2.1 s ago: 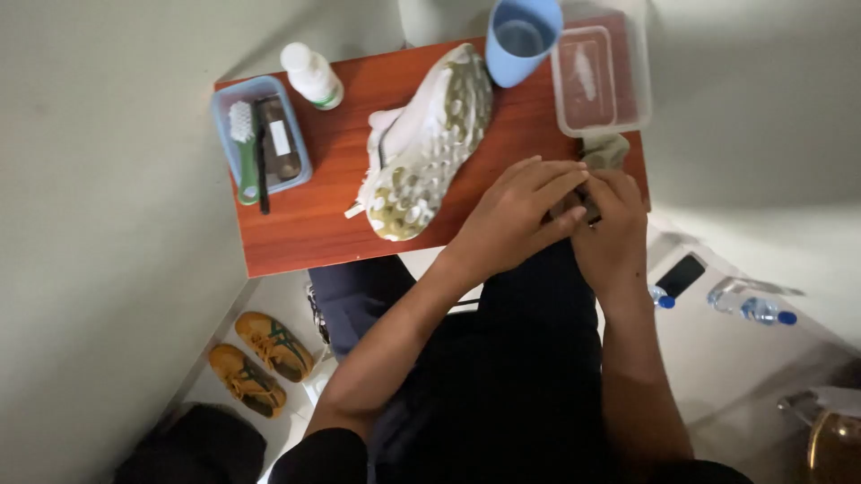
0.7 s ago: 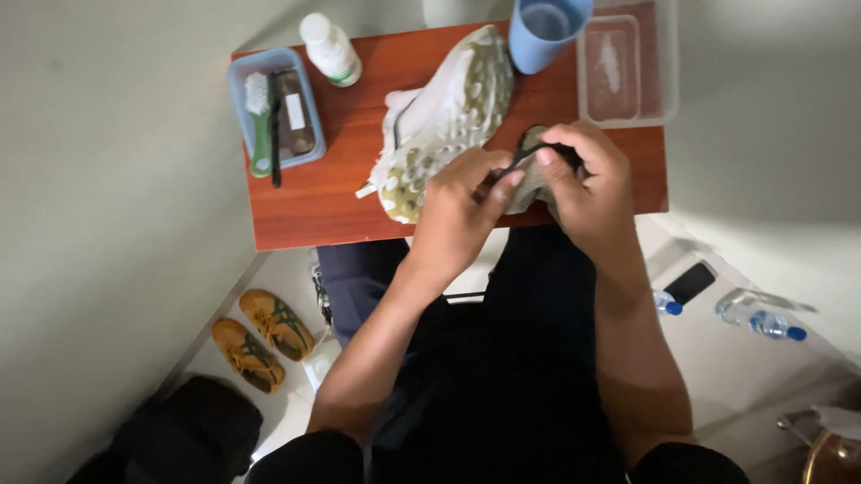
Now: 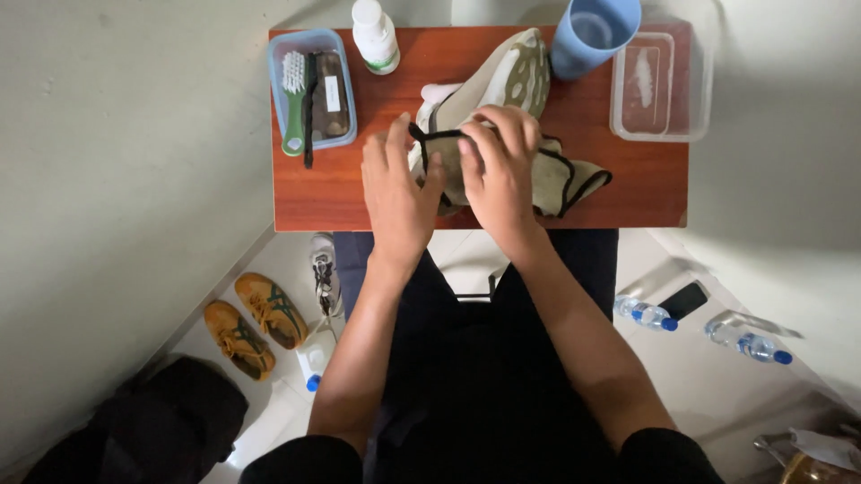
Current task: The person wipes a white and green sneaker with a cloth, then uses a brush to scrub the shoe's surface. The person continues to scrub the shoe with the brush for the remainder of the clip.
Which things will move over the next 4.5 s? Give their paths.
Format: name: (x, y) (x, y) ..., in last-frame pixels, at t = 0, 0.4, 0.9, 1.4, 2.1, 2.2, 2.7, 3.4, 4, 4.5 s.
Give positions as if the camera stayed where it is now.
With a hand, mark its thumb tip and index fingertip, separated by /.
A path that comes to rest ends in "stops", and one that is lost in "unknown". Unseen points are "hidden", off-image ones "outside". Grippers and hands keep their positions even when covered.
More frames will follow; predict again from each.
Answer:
olive cloth with black trim: (518, 169) (520, 174) (520, 176) (515, 175) (519, 176) (520, 177) (525, 182) (530, 188) (551, 187) (537, 186)
white and green sneaker: (490, 97) (484, 103) (485, 110) (486, 111) (486, 110) (488, 110) (485, 125) (486, 140) (485, 149) (481, 148)
left hand: (434, 156)/(404, 120) (461, 175)/(458, 142) (457, 170)/(453, 138) (457, 166)/(458, 138) (465, 163)/(462, 135) (463, 164)/(464, 136) (440, 163)/(453, 134) (447, 166)/(453, 138) (448, 185)/(452, 144) (444, 173)/(455, 143)
right hand: (460, 136)/(464, 134) (432, 227)/(458, 167) (445, 222)/(478, 177) (452, 221)/(473, 178) (448, 240)/(472, 194) (429, 251)/(456, 200) (448, 186)/(460, 157) (455, 201)/(473, 158) (500, 166)/(498, 147) (481, 192)/(466, 178)

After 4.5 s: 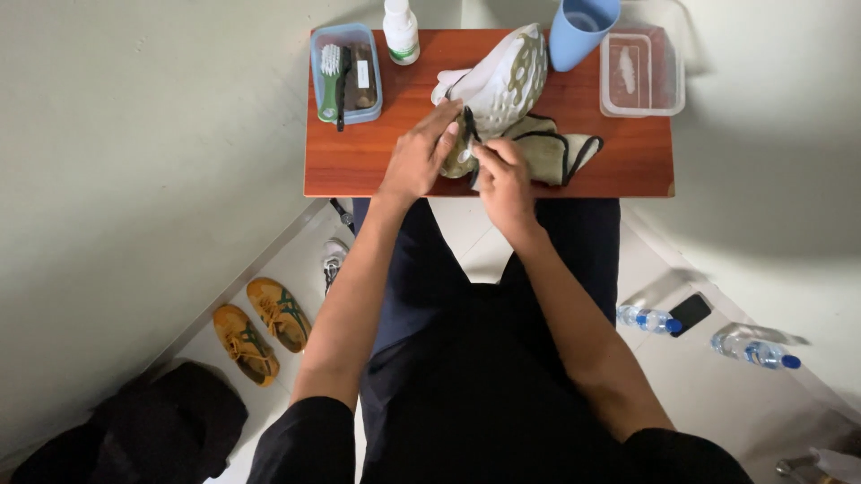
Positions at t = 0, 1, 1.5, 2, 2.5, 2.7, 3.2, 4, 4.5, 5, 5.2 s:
olive cloth with black trim: (538, 152) (543, 151) (540, 149) (538, 153) (539, 153) (538, 151) (543, 153) (535, 156) (553, 143) (578, 146) (604, 146)
left hand: (457, 126)/(466, 106) (463, 121)/(470, 106) (461, 122)/(463, 101) (456, 140)/(463, 115) (455, 140)/(461, 113) (456, 139)/(462, 114) (457, 138)/(465, 114) (463, 142)/(462, 117) (532, 179)/(554, 153) (568, 179)/(591, 168) (599, 179)/(623, 168)
right hand: (489, 161)/(476, 146) (488, 179)/(481, 161) (481, 174)/(469, 161) (479, 150)/(475, 126) (484, 152)/(479, 128) (484, 167)/(476, 143) (491, 178)/(485, 153) (541, 159)/(540, 146) (561, 156)/(565, 148) (600, 168)/(607, 160) (626, 167)/(635, 160)

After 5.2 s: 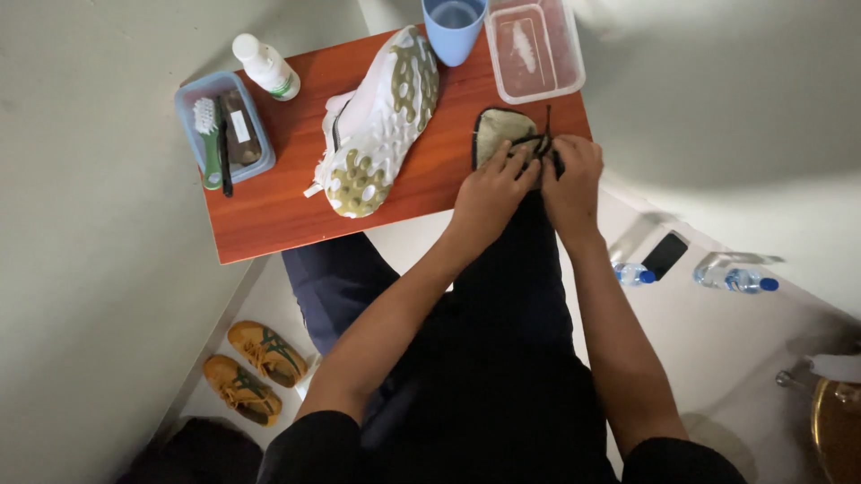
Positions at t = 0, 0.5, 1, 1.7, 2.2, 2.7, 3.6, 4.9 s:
olive cloth with black trim: (515, 140) (540, 137) (520, 130) (542, 138) stops
brown wooden scrub brush: (239, 128) (239, 128) (239, 128) (239, 128) (239, 144) (232, 145) (251, 83) (531, 38)
left hand: (517, 176)/(537, 162) (534, 172)/(547, 147) (477, 145)/(478, 118) (265, 141)/(246, 116) (215, 167)/(206, 151) (237, 176)/(202, 151) (225, 139)/(194, 114) (516, 126)/(513, 116)
right hand: (544, 155)/(551, 146) (564, 143)/(575, 132) (508, 123)/(511, 103) (299, 129)/(268, 108) (245, 126)/(225, 130) (236, 126)/(218, 138) (241, 81)/(232, 72) (528, 56)/(539, 26)

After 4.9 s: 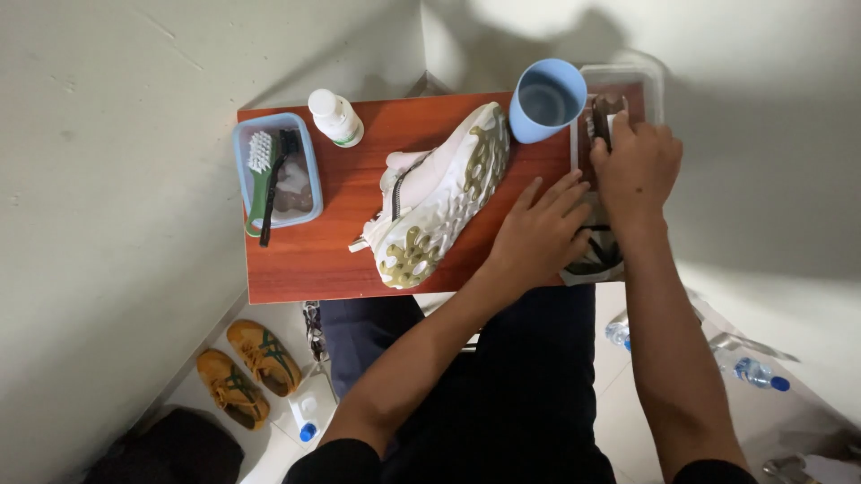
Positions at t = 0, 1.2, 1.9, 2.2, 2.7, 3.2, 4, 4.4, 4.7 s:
brown wooden scrub brush: (608, 124) (470, 213) (465, 230) (460, 221) (468, 238) (449, 240) (475, 222) (465, 232) (462, 235)
left hand: (584, 225)/(582, 214) (432, 277)/(422, 226) (420, 262)/(416, 223) (416, 268)/(414, 226) (411, 270)/(409, 225) (414, 272)/(410, 230) (416, 269)/(402, 224) stops
right hand: (602, 142)/(620, 115) (465, 237)/(487, 192) (468, 250)/(481, 212) (461, 234)/(476, 195) (467, 252)/(490, 216) (445, 254)/(460, 216) (468, 240)/(497, 206) (455, 251)/(480, 211) (453, 251)/(477, 212)

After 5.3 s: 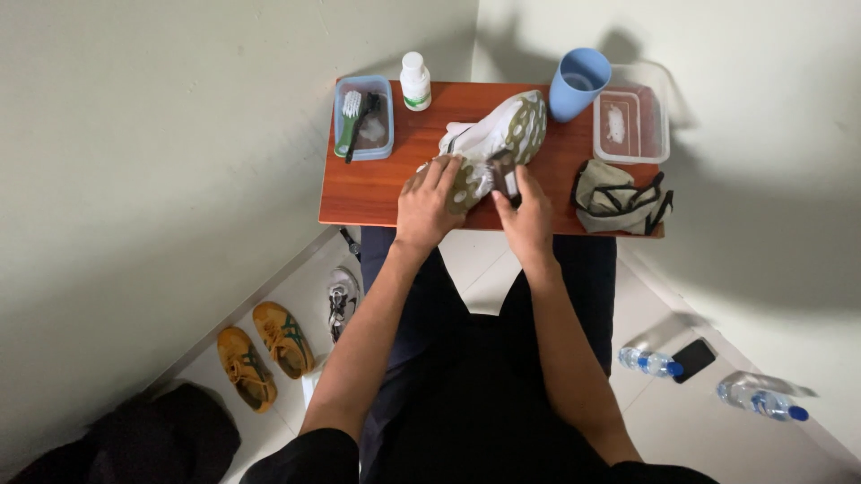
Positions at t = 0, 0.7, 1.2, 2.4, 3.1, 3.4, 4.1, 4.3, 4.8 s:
brown wooden scrub brush: (504, 176) (497, 157) (497, 169) (501, 176) (502, 157) (504, 174) (508, 174) (506, 174) (488, 181)
right hand: (494, 191)/(518, 163) (492, 174)/(512, 143) (489, 184)/(511, 155) (492, 190)/(514, 160) (494, 172)/(515, 144) (495, 188)/(518, 160) (497, 187)/(521, 166) (496, 188)/(518, 165) (477, 197)/(499, 173)

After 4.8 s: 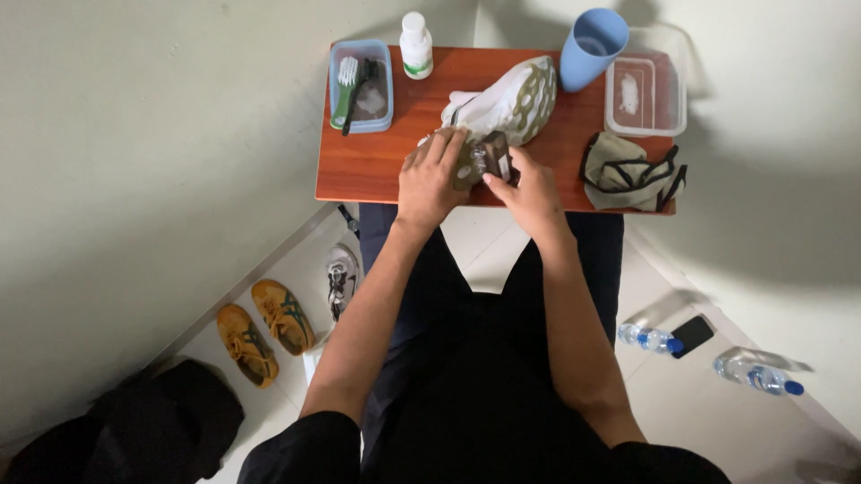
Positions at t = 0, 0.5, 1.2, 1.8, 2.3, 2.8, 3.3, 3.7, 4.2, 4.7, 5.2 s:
brown wooden scrub brush: (494, 157) (498, 152) (496, 152) (498, 150) (505, 149) (510, 132) (511, 125) (504, 139) (508, 149) (516, 151) (501, 158)
right hand: (482, 174)/(505, 149) (481, 167)/(509, 143) (486, 166)/(516, 141) (492, 162)/(520, 136) (501, 168)/(526, 139) (505, 147)/(530, 121) (504, 143)/(529, 117) (496, 159)/(524, 130) (497, 172)/(521, 149) (506, 170)/(529, 155) (484, 187)/(507, 166)

